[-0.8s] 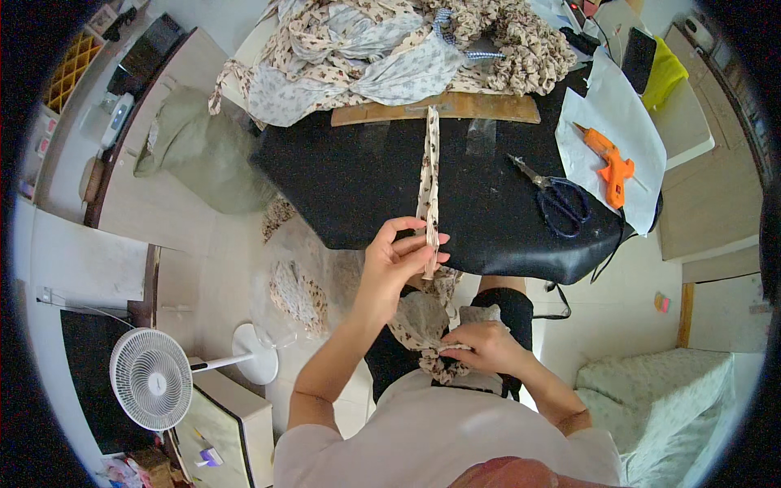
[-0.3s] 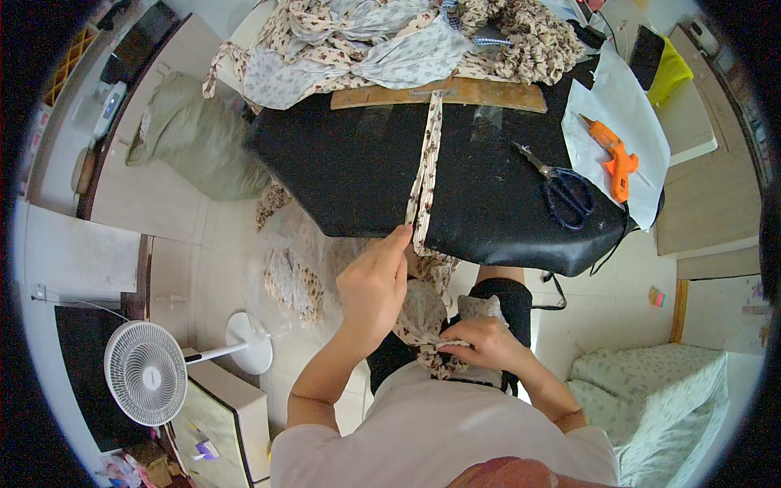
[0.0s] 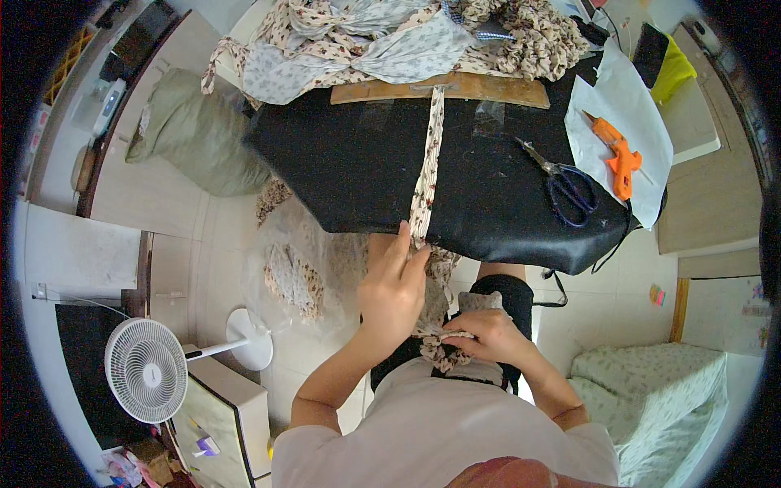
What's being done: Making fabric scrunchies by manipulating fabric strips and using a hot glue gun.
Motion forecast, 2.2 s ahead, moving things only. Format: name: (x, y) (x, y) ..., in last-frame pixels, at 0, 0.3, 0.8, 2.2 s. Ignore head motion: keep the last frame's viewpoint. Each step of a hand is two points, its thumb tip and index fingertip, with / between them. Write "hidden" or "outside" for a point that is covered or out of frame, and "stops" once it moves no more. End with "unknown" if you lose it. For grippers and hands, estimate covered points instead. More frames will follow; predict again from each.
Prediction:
left hand: (418, 267)/(422, 252) (441, 285)/(443, 257) (397, 162)/(391, 147) (422, 243)/(421, 216)

